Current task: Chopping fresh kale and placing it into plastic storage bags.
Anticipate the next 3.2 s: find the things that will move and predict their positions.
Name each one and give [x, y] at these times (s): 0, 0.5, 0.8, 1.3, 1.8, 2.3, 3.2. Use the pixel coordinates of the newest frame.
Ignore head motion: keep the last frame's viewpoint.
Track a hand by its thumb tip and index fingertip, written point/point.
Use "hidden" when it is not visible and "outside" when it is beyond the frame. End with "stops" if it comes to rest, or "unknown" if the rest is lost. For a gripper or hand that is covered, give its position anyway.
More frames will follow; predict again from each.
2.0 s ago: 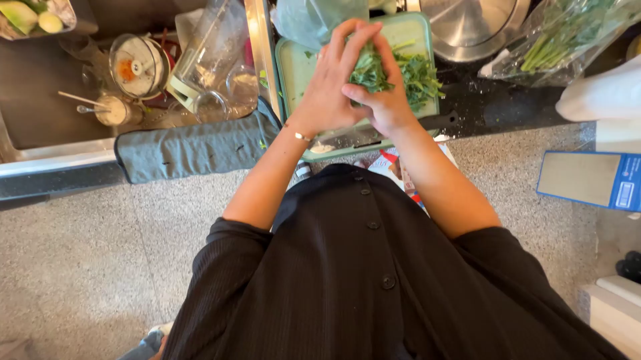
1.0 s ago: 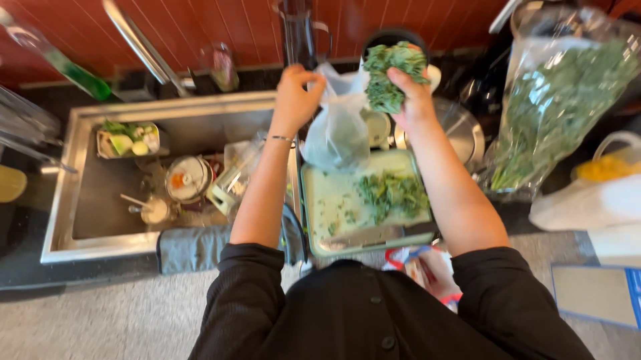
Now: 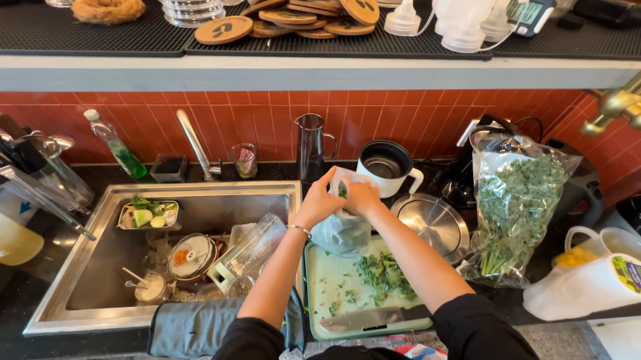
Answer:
handful of chopped kale leaves: [343, 189] [348, 207] hidden hidden hidden hidden hidden
handful of chopped kale with stems: [386, 277] [386, 277] [386, 277] [391, 260] [378, 253] [395, 192] [340, 218]
translucent plastic storage bag: [343, 222] [346, 217] [355, 211] [353, 224] [353, 211] [350, 215] [343, 225]
left hand: [341, 203]/[335, 171] [334, 199]/[330, 179] [334, 210]/[334, 192] [334, 214]/[329, 211] [329, 227]/[334, 193] [342, 233]/[333, 187] [335, 229]/[319, 184]
right hand: [334, 203]/[345, 176] [356, 195]/[353, 195] [412, 222]/[423, 203] [355, 283]/[367, 250] [367, 265]/[372, 257] [421, 170]/[408, 176] [342, 212]/[337, 204]

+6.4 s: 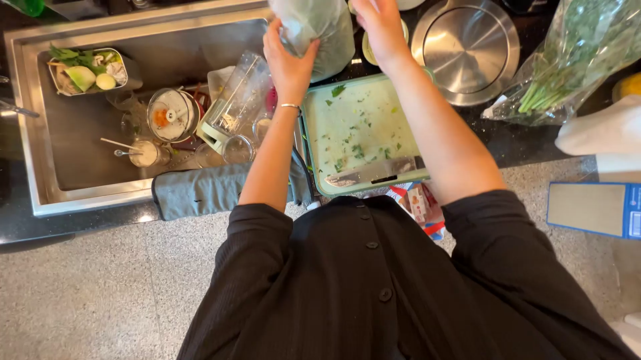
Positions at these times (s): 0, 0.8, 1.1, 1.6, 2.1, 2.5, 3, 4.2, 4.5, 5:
translucent plastic storage bag: [319, 30] outside stops
clear plastic sleeve of kale: [576, 58] [576, 58] [576, 58] outside outside outside outside outside outside outside
left hand: [317, 39]/[277, 16] [392, 40]/[388, 28] [589, 46]/outside [640, 88]/[628, 14] [624, 108]/[629, 29] [619, 118]/[627, 28] [620, 120]/[637, 38] outside outside outside
right hand: outside [521, 49]/[520, 37] outside outside outside outside outside outside outside outside

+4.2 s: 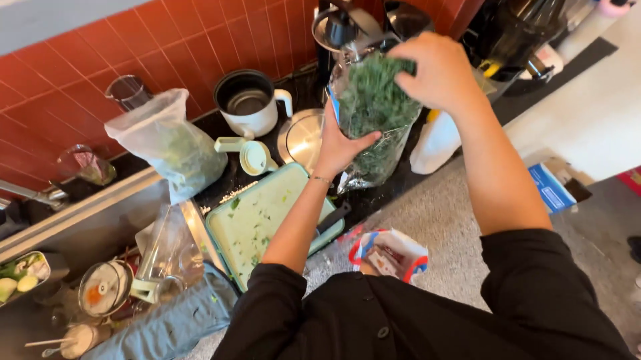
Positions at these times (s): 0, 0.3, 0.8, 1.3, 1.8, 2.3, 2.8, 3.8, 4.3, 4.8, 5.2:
clear plastic sleeve of kale: [374, 125] [376, 133] [378, 138] [381, 140] [377, 126] [374, 116] [377, 120] [375, 148] [375, 148] [353, 166] [318, 172]
bunch of long kale stalks: [377, 92] [387, 86] [389, 86] [380, 91] [415, 75] [454, 54] [430, 57] [392, 63] [424, 73] [404, 111] [348, 141]
left hand: [378, 138]/[338, 93] [382, 142]/[343, 96] [385, 143]/[349, 98] [387, 151]/[355, 98] [386, 143]/[353, 101] [378, 137]/[346, 106] [375, 140]/[338, 101] [378, 113]/[375, 92] [389, 143]/[361, 88] [314, 157]/[302, 143] [285, 172]/[257, 160]
right hand: [399, 85]/[393, 66] [412, 67]/[405, 46] [403, 78]/[405, 59] [374, 93]/[379, 80] [448, 20]/[452, 9] [479, 25]/[480, 13] [492, 84]/[486, 72] [471, 49]/[454, 42] [404, 60]/[412, 53] [419, 87]/[424, 83] [340, 166]/[352, 142]

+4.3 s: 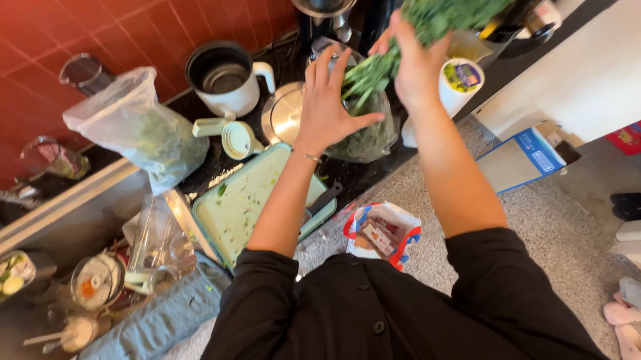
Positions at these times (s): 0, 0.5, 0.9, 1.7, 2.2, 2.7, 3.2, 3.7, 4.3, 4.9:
clear plastic sleeve of kale: [361, 122] [342, 142] [306, 150] stops
bunch of long kale stalks: [416, 35] [396, 79] [339, 114] [171, 191] [160, 196] [166, 206] [172, 216] [236, 235] [252, 227] [251, 219]
black-handled kitchen knife: [319, 204] [319, 204] [319, 204] [319, 204] [319, 204] [269, 197] [254, 192] [282, 187] [249, 200] [246, 193]
left hand: [379, 115]/[347, 55] [301, 134]/[288, 120] [272, 151]/[242, 140] [227, 190]/[215, 177] [179, 190]/[172, 176] unknown
right hand: [393, 20]/[401, 12] [409, 52]/[415, 47] [329, 142]/[340, 116] [233, 222]/[222, 169] [293, 209]/[289, 184] [313, 199]/[312, 190] [302, 192]/[304, 185] [330, 195]/[331, 189] [303, 229]/[306, 217] [298, 224]/[300, 216]

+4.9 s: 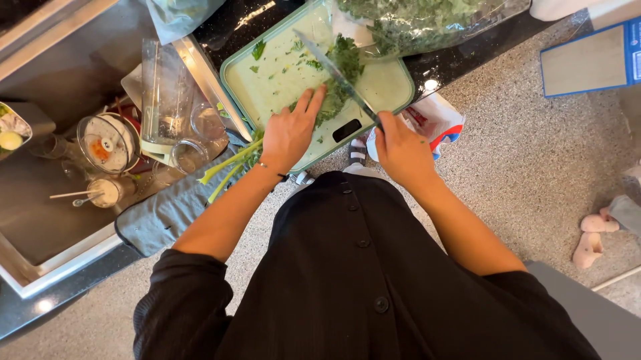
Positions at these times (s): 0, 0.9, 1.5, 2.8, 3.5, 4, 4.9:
bunch of long kale stalks: [309, 108] [315, 99] [310, 106] [314, 91] [314, 83] [331, 82] [325, 80]
black-handled kitchen knife: [340, 80] [337, 77] [338, 68] [322, 73] [314, 72] [341, 61] [325, 77]
left hand: [303, 117]/[321, 83] [306, 114]/[314, 81] [309, 128]/[312, 82] [296, 113]/[298, 82] [297, 108]/[297, 80] [309, 103]/[310, 92] [303, 118]/[303, 99]
right hand: [377, 126]/[383, 115] [372, 130]/[374, 117] [377, 108]/[382, 98] [360, 123]/[367, 114] [351, 117]/[355, 106] [368, 104]/[375, 91] [361, 120]/[368, 106]

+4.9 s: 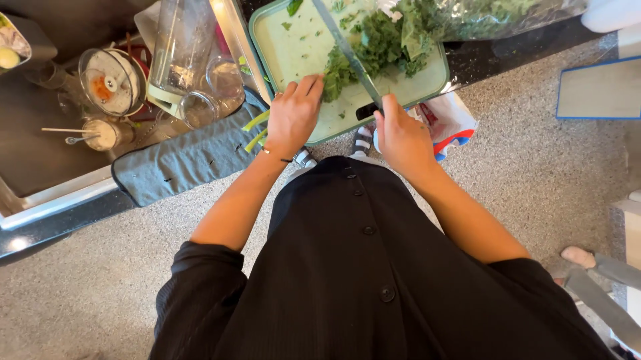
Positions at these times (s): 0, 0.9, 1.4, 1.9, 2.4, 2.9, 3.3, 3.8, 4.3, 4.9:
bunch of long kale stalks: [351, 62] [349, 62] [350, 58] [352, 57] [348, 57] [348, 54] [344, 54] [345, 53] [349, 50] [352, 47]
black-handled kitchen knife: [353, 58] [362, 58] [341, 65] [341, 75] [334, 66] [325, 72] [322, 71] [321, 72] [335, 62] [326, 73]
left hand: [317, 96]/[323, 76] [309, 105]/[325, 69] [315, 100]/[318, 87] [316, 98]/[318, 86] [305, 111]/[313, 84] [301, 114]/[308, 79] [297, 109]/[299, 91] [296, 109]/[300, 90] [302, 120]/[313, 89] [305, 112]/[311, 89]
right hand: [376, 113]/[387, 101] [376, 112]/[387, 106] [368, 116]/[378, 108] [370, 129]/[378, 120] [363, 114]/[371, 104] [355, 120]/[362, 111] [354, 119]/[361, 106] [352, 121]/[358, 109] [360, 102]/[368, 91] [355, 121]/[362, 110]

